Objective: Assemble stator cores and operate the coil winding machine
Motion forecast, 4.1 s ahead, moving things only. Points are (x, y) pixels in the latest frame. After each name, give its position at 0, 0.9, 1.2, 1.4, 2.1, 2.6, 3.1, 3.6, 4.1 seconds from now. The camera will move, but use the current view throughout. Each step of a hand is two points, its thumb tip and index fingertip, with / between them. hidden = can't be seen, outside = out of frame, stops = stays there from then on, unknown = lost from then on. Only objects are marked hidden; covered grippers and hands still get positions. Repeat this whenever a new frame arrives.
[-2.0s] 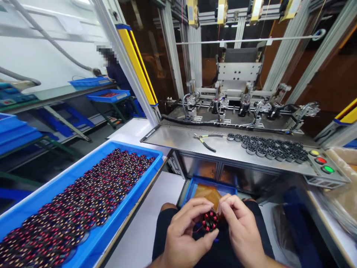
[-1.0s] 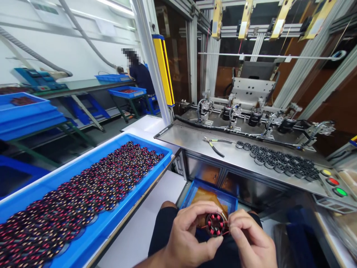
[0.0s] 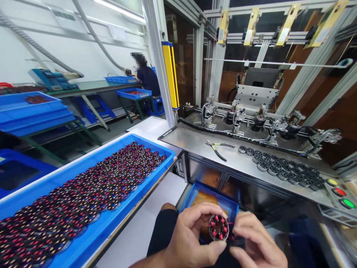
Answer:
wound stator with red coils: (218, 227) (231, 245) (228, 241) (229, 232) (230, 222) (228, 238) (232, 224) (230, 230) (237, 245)
left hand: (221, 246)/(226, 218) outside/(231, 232) (241, 266)/(226, 232) outside/(226, 209) (224, 240)/(228, 216) (213, 237)/(229, 224) (236, 253)/(230, 225) (232, 250)/(231, 226) (237, 251)/(235, 236)

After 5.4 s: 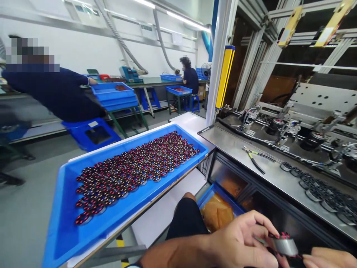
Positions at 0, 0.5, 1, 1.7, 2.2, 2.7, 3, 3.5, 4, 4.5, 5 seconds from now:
wound stator with red coils: (285, 246) (287, 258) (286, 252) (295, 249) (285, 241) (302, 262) (307, 265) (290, 256) (289, 257) outside (279, 263)
left hand: outside/(274, 239) (276, 248)/(287, 260) (263, 214)/(293, 261) outside/(291, 241) (286, 257)/(279, 238) outside/(296, 249) (266, 233)/(269, 218) outside/(294, 244) outside/(304, 251) outside (273, 264)/(300, 263)

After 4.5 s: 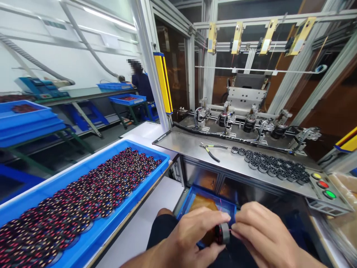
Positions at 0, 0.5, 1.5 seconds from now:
wound stator with red coils: (223, 234) (213, 231) (183, 202)
left hand: (222, 245)/(235, 219) (212, 235)/(224, 223) (179, 204)/(186, 193)
right hand: (240, 236)/(231, 238) (225, 253)/(226, 238) (207, 156)/(209, 147)

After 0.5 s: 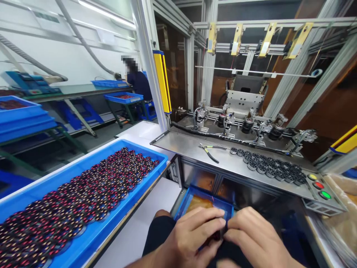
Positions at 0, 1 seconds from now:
wound stator with red coils: (216, 234) (185, 204)
left hand: (215, 238)/(227, 226) (181, 206)/(188, 194)
right hand: (230, 258)/(230, 242) (207, 156)/(210, 147)

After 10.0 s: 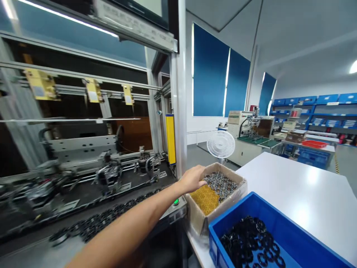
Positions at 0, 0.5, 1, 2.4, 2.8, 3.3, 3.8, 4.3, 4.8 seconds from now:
steel stator core: hidden (206, 182) (214, 204) outside outside outside outside outside outside
left hand: (209, 182)/(208, 169) (209, 186)/(208, 183) (216, 205)/(215, 196) outside unknown

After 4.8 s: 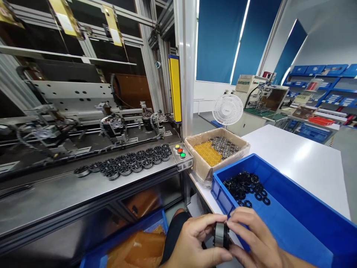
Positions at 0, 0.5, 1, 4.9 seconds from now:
left hand: (231, 264)/(228, 220) (232, 261)/(229, 219) (232, 267)/(230, 220) (195, 204)/(196, 191)

